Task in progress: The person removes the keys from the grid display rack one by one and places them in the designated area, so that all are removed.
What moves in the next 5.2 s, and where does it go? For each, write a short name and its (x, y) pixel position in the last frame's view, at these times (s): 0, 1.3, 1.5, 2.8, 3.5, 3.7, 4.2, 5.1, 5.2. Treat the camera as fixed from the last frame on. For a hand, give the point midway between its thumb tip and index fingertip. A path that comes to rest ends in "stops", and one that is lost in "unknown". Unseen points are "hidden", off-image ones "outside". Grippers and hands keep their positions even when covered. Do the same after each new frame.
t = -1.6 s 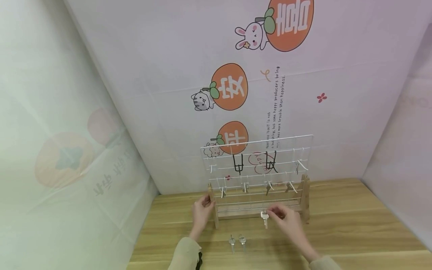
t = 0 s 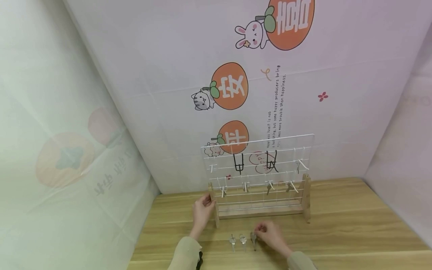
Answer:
right hand: (259, 233) (261, 236) (261, 236) (272, 222) (293, 191) (299, 183) (308, 168) (305, 164) (305, 164)

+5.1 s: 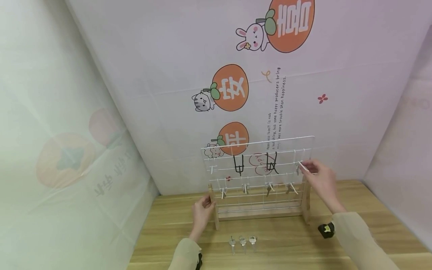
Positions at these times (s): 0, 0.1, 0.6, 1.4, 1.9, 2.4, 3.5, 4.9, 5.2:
silver key: (299, 169) (299, 169) (298, 169) (298, 170) (296, 173) (297, 175) (301, 185) (282, 224) (278, 234)
right hand: (305, 165) (305, 165) (305, 165) (306, 167) (304, 167) (307, 171) (312, 180) (288, 221) (284, 227)

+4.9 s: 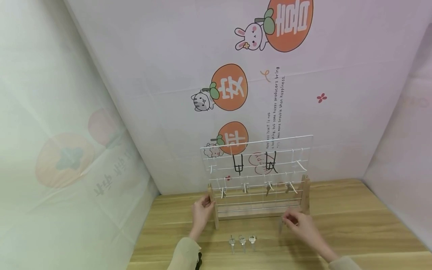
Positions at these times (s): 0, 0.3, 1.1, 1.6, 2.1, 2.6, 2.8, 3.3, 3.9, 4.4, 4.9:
silver key: (281, 224) (278, 233) (267, 239) (264, 239) stops
right hand: (287, 220) (283, 227) (273, 233) (269, 234) stops

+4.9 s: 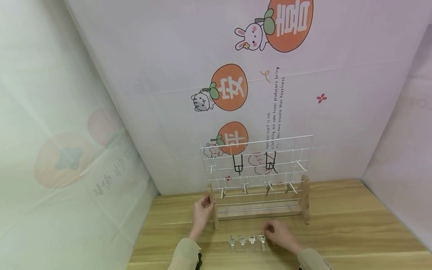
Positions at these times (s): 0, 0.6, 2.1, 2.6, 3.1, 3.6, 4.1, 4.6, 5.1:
silver key: (223, 192) (223, 192) (223, 192) (223, 193) (223, 196) (222, 201) (222, 204) (223, 206) (227, 209)
right hand: (268, 233) (254, 216) (229, 193) (228, 192) (228, 193) (228, 195) (227, 198) (228, 200) (232, 205)

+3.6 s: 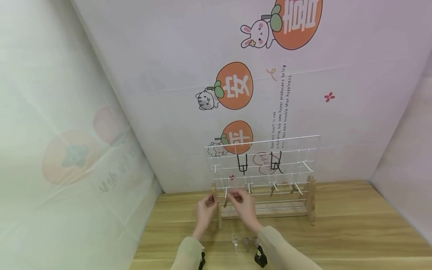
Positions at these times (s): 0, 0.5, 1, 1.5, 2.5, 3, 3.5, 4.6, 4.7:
silver key: (226, 200) (225, 204) (227, 205) (231, 209) (264, 228) (274, 240) stops
right hand: (232, 195) (231, 198) (232, 200) (236, 205) (267, 224) (278, 232) stops

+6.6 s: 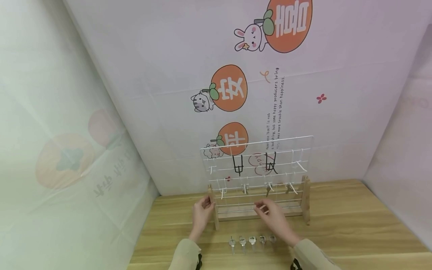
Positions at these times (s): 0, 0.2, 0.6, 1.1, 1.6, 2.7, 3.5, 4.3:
silver key: (245, 190) (245, 190) (245, 190) (246, 190) (244, 191) (246, 196) (246, 202) (260, 215)
right hand: (259, 208) (255, 201) (252, 194) (251, 191) (250, 192) (250, 193) (251, 197) (267, 212)

